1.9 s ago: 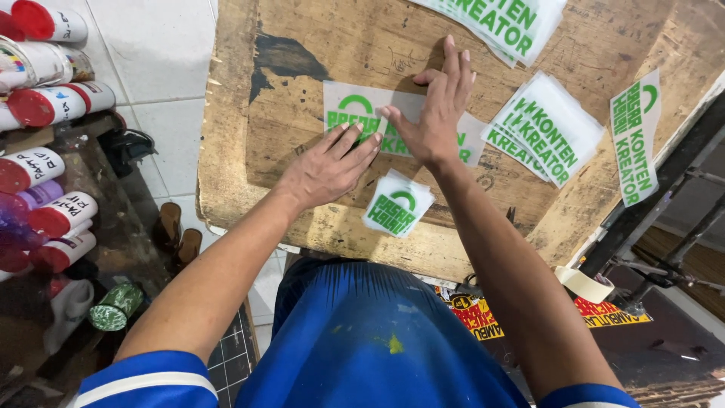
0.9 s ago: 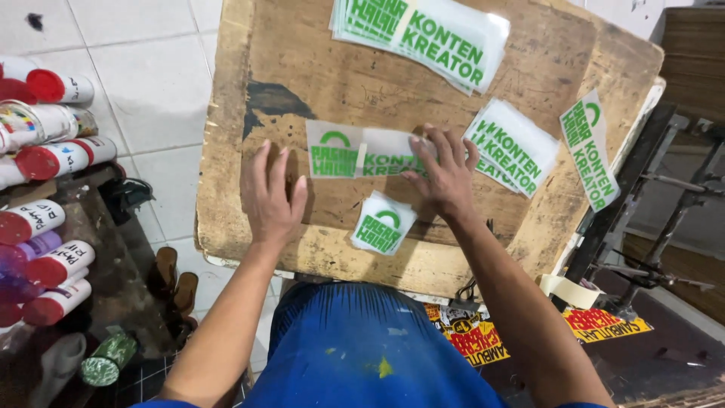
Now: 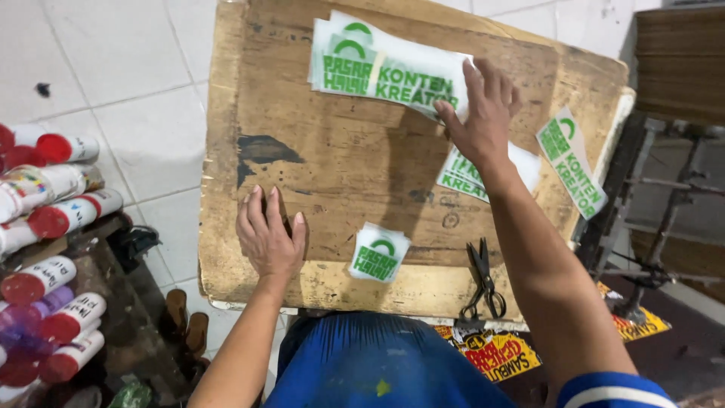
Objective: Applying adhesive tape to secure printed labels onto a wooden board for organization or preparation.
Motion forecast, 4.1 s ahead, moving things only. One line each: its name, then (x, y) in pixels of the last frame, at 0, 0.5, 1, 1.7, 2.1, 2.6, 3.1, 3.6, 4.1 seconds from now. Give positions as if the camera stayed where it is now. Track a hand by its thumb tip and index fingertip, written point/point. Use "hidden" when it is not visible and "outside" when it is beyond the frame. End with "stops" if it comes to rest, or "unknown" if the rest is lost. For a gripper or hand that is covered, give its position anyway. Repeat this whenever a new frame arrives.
small Pasar Halal logo label: (377, 256) (377, 256) (383, 256) (381, 255) (324, 183) (328, 189) stops
Konten Kreator text label: (498, 168) (493, 167) (499, 171) (474, 221) (397, 195) (398, 191) (396, 192) hidden hidden
left hand: (297, 215)/(274, 190) (344, 261)/(342, 243) (384, 267)/(383, 247) (380, 269)/(377, 252) (319, 198)/(307, 175) (342, 240)/(343, 208) stops
right hand: (435, 103)/(463, 62) (503, 186)/(517, 166) (506, 178)/(515, 166) (479, 227)/(482, 218) (401, 203)/(405, 184) (382, 234)/(384, 202) (381, 239)/(383, 205) unknown

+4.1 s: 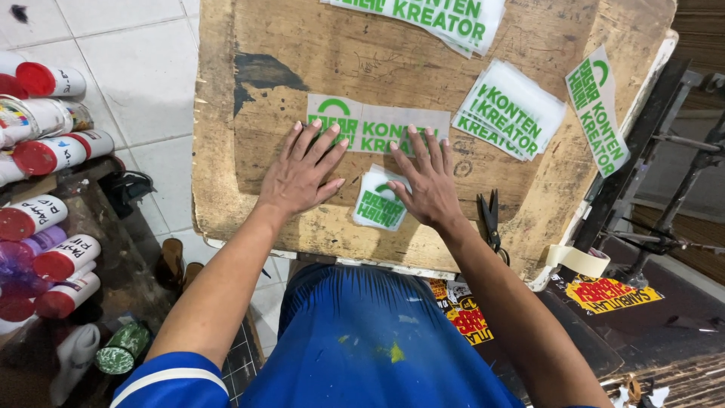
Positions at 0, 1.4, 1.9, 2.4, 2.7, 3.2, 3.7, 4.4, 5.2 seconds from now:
left hand: (345, 179)/(348, 141) (345, 180)/(349, 142) (345, 180)/(348, 142) (345, 181)/(348, 142) (344, 181)/(348, 143) (345, 181)/(347, 142) (346, 183)/(349, 143) (345, 171)/(343, 139) (527, 269)/(533, 258)

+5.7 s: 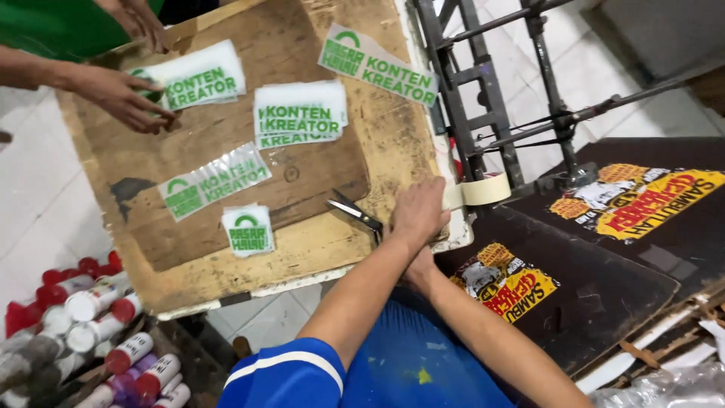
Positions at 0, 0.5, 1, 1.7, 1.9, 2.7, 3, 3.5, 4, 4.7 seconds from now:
black scissors: (372, 223) (441, 287) (483, 287) (450, 260) (442, 253) (432, 243) (430, 243) (427, 240) (400, 257) (329, 212)
small strip of masking tape: hidden hidden hidden hidden hidden hidden hidden (411, 211) (356, 228) (195, 247)
left hand: (453, 217)/(442, 193) (427, 208)/(418, 182) (425, 210)/(414, 199) (418, 211)/(408, 203) (413, 212)/(410, 209) (414, 212)/(411, 210) (413, 213)/(410, 211) (413, 213)/(410, 213) (351, 230)/(353, 226) (188, 255)/(201, 247)
right hand: (384, 267)/(396, 250) (446, 306)/(454, 287) (490, 315)/(496, 295) (449, 281)/(453, 294) (442, 269)/(446, 284) (429, 258)/(435, 274) (431, 255)/(436, 275) (428, 260)/(438, 276) (387, 278)/(409, 268) (195, 245)/(190, 235)

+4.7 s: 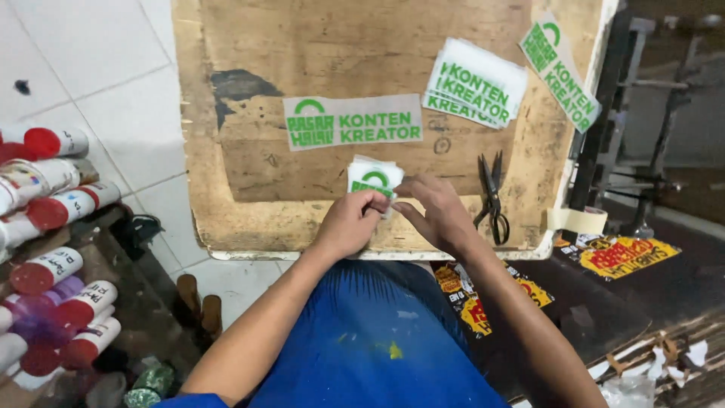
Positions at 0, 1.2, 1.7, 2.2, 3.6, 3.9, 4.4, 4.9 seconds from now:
left hand: (374, 212)/(392, 207) (322, 152)/(326, 130) (322, 156)/(326, 131) stops
right hand: (394, 205)/(391, 191) (360, 157)/(369, 152) (354, 144)/(362, 146) stops

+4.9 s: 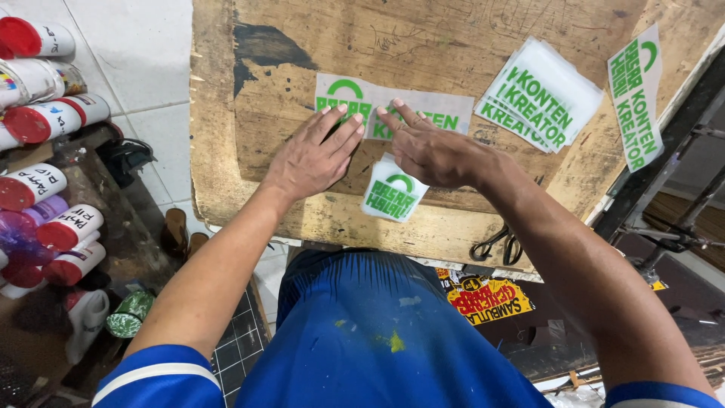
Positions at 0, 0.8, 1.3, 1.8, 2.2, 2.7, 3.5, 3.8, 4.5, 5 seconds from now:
right hand: (396, 159)/(400, 158) (393, 156)/(399, 150) (383, 152)/(396, 142) (388, 117)/(395, 122) (376, 106)/(387, 115) (373, 108)/(383, 116) (369, 115)/(380, 114) (367, 115)/(378, 110) (368, 93)/(390, 68) (395, 94)/(411, 46)

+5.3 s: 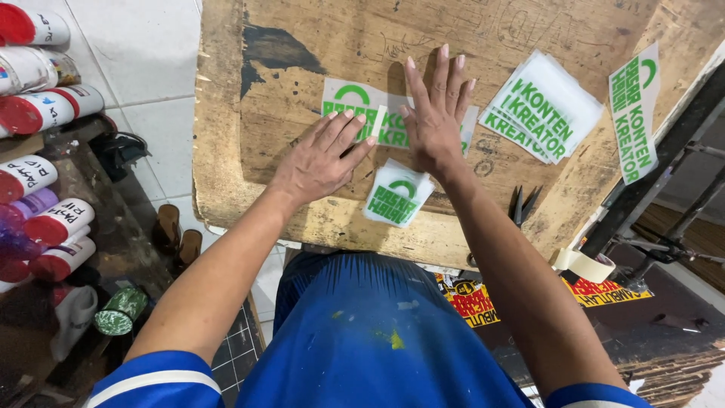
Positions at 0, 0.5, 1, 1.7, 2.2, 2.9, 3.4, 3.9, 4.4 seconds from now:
small Pasar Halal logo label: (348, 109) (350, 108) (350, 107) (350, 109) (343, 102) outside stops
Konten Kreator text label: (427, 125) (427, 125) (427, 125) (422, 125) (421, 111) outside outside stops
small strip of masking tape: (377, 122) (377, 122) (377, 122) (378, 123) (375, 111) outside stops
Konten Kreator text label: (545, 107) (545, 107) (545, 107) (545, 107) (545, 107) (545, 107) (545, 107) (549, 105) (540, 136)
left hand: (350, 165)/(373, 139) (351, 162)/(374, 138) (352, 164)/(371, 139) (355, 154)/(364, 127) (324, 138)/(305, 95) (334, 159)/(317, 121) (368, 205)/(370, 182) (402, 212)/(405, 189) (402, 208)/(402, 191)
right hand: (410, 107)/(412, 58) (410, 106)/(409, 58) (377, 108)/(420, 54) (395, 142)/(422, 73) (426, 129)/(448, 90) (455, 32)/outside (565, 154)/(583, 132) (565, 139)/(577, 129) (557, 174)/(566, 163)

